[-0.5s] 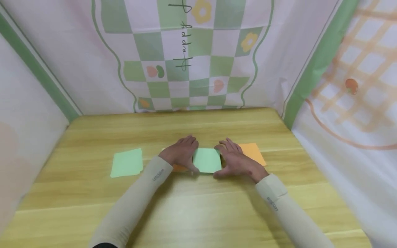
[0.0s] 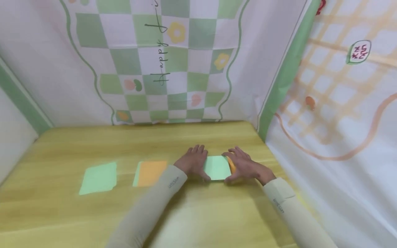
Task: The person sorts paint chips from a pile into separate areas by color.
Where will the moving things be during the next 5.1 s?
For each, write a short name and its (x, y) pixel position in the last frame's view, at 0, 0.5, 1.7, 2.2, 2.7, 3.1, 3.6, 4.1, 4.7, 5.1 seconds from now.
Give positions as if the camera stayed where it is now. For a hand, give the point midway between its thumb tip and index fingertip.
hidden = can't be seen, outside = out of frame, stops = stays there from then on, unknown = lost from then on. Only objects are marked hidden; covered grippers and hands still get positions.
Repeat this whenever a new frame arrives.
orange square paint chip: (153, 173) (153, 173) (153, 173) (153, 173) (153, 173) (152, 171) (153, 171) (152, 171) (157, 171) (177, 179)

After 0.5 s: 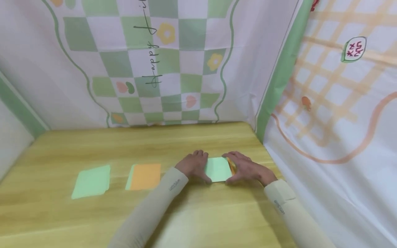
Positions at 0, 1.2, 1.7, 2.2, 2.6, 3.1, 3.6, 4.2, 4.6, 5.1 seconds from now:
orange square paint chip: (146, 176) (146, 176) (146, 176) (146, 176) (144, 173) (146, 174) (145, 173) (150, 174) (170, 182) (204, 193)
left hand: (217, 170) (201, 169) (154, 169) (142, 175) (142, 174) (143, 174) (143, 173) (149, 174) (167, 182) (200, 190)
right hand: (233, 169) (222, 166) (182, 166) (163, 172) (162, 173) (162, 173) (162, 173) (168, 173) (190, 175) (225, 177)

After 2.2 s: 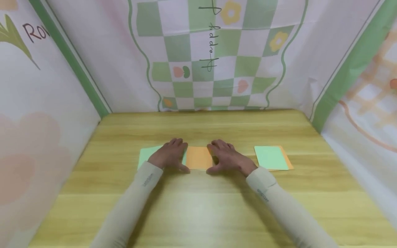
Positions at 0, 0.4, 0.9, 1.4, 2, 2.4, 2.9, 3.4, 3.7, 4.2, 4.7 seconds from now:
orange square paint chip: (198, 158) (199, 158) (200, 158) (199, 158) (204, 159) (224, 168) (259, 182) stops
left hand: (197, 160) (197, 159) (198, 158) (197, 158) (204, 159) (222, 168) (257, 179) (268, 165) (274, 161) (270, 161) (272, 158)
right hand: (217, 158) (216, 158) (216, 159) (216, 159) (222, 159) (245, 163) (284, 167) (292, 161) (292, 159) stops

